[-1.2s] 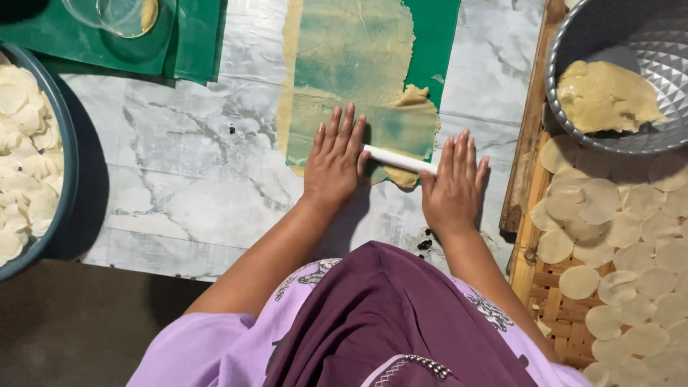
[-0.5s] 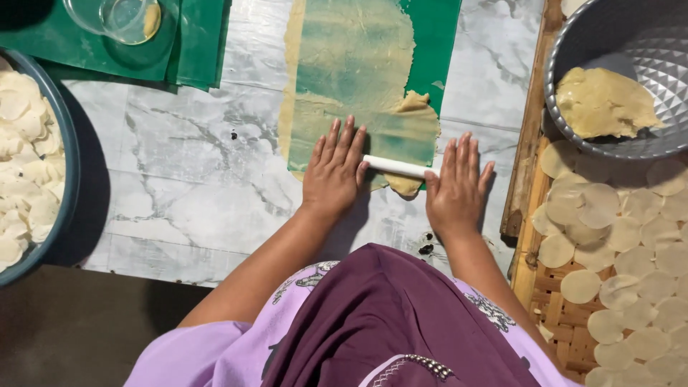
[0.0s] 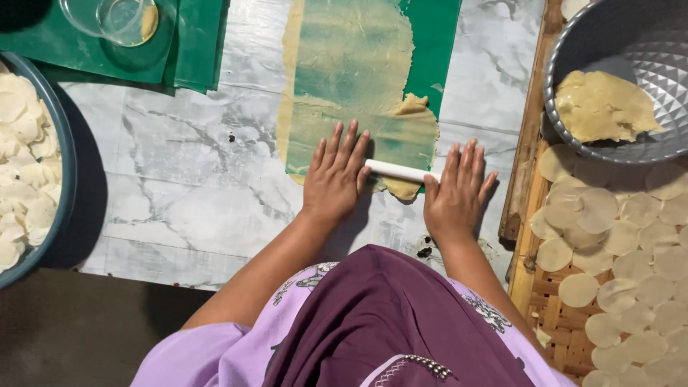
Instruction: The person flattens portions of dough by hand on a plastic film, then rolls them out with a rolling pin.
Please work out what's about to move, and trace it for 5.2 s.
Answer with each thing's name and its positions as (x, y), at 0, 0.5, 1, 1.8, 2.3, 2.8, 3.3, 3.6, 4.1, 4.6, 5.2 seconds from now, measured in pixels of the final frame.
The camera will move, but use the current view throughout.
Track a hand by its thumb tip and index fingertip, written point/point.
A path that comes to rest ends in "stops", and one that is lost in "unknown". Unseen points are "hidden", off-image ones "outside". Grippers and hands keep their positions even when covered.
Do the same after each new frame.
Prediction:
white rolling pin: (398, 172) (392, 143) (390, 165) (397, 168) (396, 164) (406, 118) (404, 139) (416, 108) (412, 115) (412, 116) (404, 134)
left hand: (368, 165)/(365, 130) (356, 109)/(346, 68) (349, 141)/(338, 108) (367, 141)/(357, 105) (360, 131)/(350, 91) (382, 77)/(371, 36) (374, 113)/(361, 73) (383, 69)/(372, 25) (378, 100)/(370, 60) (372, 89)/(367, 52) (366, 124)/(360, 86)
right hand: (427, 176)/(456, 147) (424, 111)/(443, 77) (430, 150)/(452, 123) (427, 143)/(442, 111) (437, 154)/(455, 124) (430, 84)/(457, 50) (422, 153)/(433, 128) (444, 127)/(443, 103) (429, 141)/(456, 100) (439, 135)/(442, 101) (427, 157)/(459, 120)

